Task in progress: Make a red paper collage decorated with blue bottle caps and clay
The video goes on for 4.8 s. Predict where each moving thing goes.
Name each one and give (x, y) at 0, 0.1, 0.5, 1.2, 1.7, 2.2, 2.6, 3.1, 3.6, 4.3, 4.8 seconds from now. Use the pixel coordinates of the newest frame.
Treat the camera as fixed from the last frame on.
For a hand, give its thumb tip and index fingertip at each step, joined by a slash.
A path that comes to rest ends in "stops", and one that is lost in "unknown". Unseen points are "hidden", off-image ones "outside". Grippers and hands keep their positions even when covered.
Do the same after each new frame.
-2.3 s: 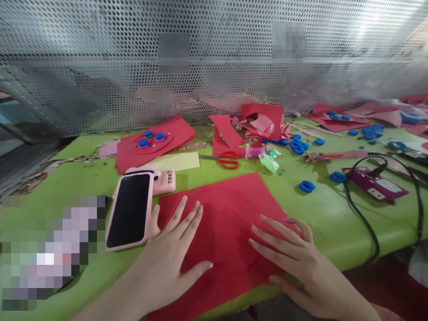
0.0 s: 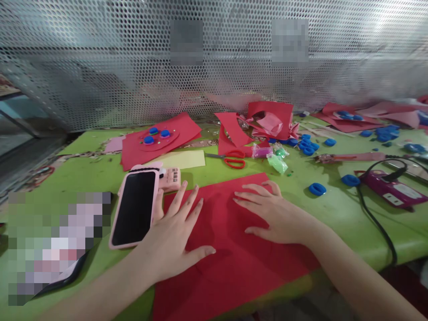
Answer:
red-handled scissors: (228, 159) (228, 159) (228, 159) (212, 152) (203, 182) (246, 183) (273, 207) (301, 232) (273, 268) (198, 234) (190, 226)
left hand: (214, 246)/(203, 201) (215, 244)/(204, 199) (226, 244)/(219, 196) (196, 250)/(199, 225) (199, 257)/(200, 224) (198, 250)/(201, 223) (198, 248)/(201, 224) (199, 255)/(200, 222) (200, 257)/(200, 223) (148, 207)/(172, 198) (151, 212)/(175, 203)
right hand: (246, 229)/(234, 201) (245, 227)/(234, 200) (243, 201)/(234, 188) (216, 165)/(215, 151) (205, 194)/(205, 178) (231, 198)/(240, 185) (258, 216)/(266, 204) (273, 246)/(284, 233) (256, 275)/(256, 262) (189, 227)/(199, 226) (177, 242)/(192, 218)

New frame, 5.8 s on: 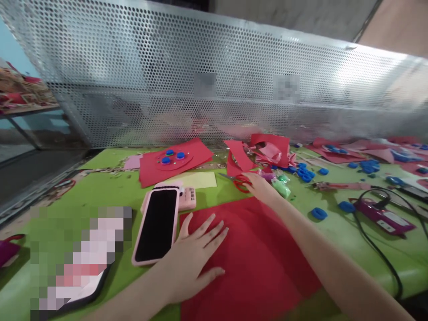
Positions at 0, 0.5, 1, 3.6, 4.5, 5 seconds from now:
blue bottle cap: hidden hidden hidden hidden (315, 206) (346, 216)
blue bottle cap: hidden hidden hidden hidden (314, 215) (306, 219)
left hand: (223, 268)/(230, 230) (222, 276)/(242, 248) (221, 270)/(247, 257) (231, 284)/(236, 239) (231, 285)/(245, 242) (230, 280)/(241, 241)
right hand: (239, 183)/(238, 176) (275, 173)/(274, 169) (294, 175)/(295, 172) (294, 161)/(293, 161) (321, 217)/(310, 209) (353, 213)/(336, 213)

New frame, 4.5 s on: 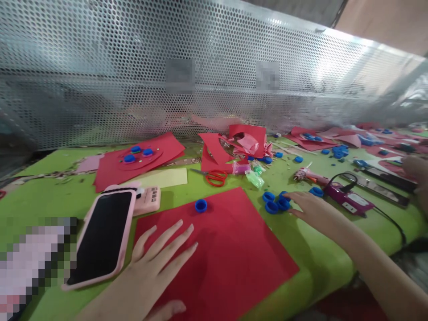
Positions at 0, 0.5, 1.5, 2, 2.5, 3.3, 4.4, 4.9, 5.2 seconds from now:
blue bottle cap: (201, 206) (201, 206) (201, 206) (196, 212) (199, 215) (191, 225) stops
blue bottle cap: (284, 196) (308, 205) (290, 207) (283, 208) stops
blue bottle cap: (283, 205) (274, 210) stops
bag of light green clay: (255, 179) (255, 179) (255, 179) (255, 179) (255, 179) (250, 177) (196, 225) (199, 231) (203, 231)
left hand: (185, 297)/(201, 247) (185, 291)/(198, 245) (171, 302)/(190, 272) unknown
right hand: (290, 207)/(281, 198) (315, 201)/(303, 201) (262, 203)/(255, 200) (194, 216)/(189, 212) (199, 207)/(192, 214) (252, 182)/(253, 180) (207, 236)/(185, 219) (206, 243)/(187, 234) (208, 247)/(196, 238)

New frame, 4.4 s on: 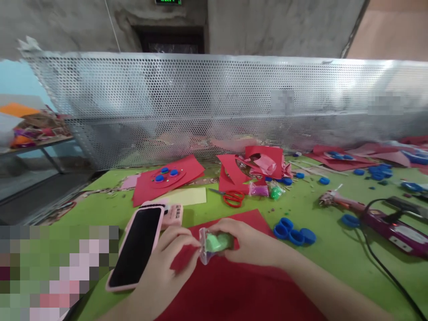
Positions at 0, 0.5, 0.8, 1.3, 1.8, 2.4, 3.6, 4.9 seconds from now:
bag of light green clay: (216, 243) (219, 248) (223, 248) (233, 233) (229, 253) (228, 241) (239, 214) (233, 231)
small piece of light green clay: hidden hidden hidden hidden hidden hidden (191, 193) (202, 221)
left hand: (194, 246)/(198, 249) (198, 253)/(210, 251) (213, 258)/(213, 244) (218, 232)/(227, 227) (223, 256)/(230, 248) (217, 239)/(223, 237) (195, 195)/(198, 195) (206, 211)/(207, 216)
right hand: (226, 256)/(206, 236) (225, 263)/(208, 251) (227, 267)/(216, 256) (235, 251)/(237, 245) (234, 274)/(233, 262) (226, 261)/(227, 256) (238, 233)/(237, 228) (232, 246)/(231, 241)

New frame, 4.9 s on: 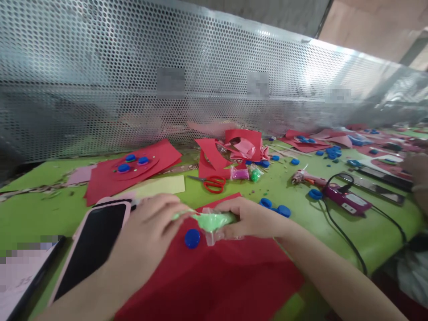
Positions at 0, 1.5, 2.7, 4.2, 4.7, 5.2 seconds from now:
bag of light green clay: (215, 222) (247, 191) stops
small piece of light green clay: (178, 216) (213, 229) (247, 275) (210, 268) (203, 259) (200, 252)
left hand: (182, 205)/(183, 209) (213, 236)/(208, 245) (198, 283)/(216, 239) (221, 280)/(223, 259) (213, 251)/(219, 250) (204, 255)/(210, 253)
right hand: (215, 239)/(214, 232) (203, 234)/(190, 223) (249, 274)/(240, 259) (223, 287)/(221, 246) unknown

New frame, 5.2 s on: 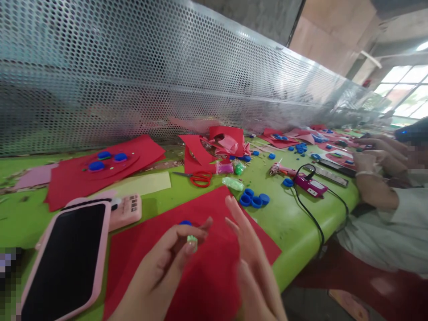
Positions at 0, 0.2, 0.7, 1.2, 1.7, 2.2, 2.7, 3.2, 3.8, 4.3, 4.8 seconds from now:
small piece of light green clay: (192, 241) (199, 256) (231, 248) (235, 240) (200, 250) (193, 254) (194, 251) (197, 258) (201, 266) (210, 176) hidden
left hand: (197, 242)/(202, 241) (190, 257)/(206, 243) (202, 270)/(210, 237) (214, 304)/(206, 226) (195, 308)/(192, 232) (188, 309)/(190, 233) (201, 249)/(201, 229) (203, 252)/(210, 237) (214, 266)/(202, 278) (216, 180)/(214, 178) (219, 179)/(217, 176)

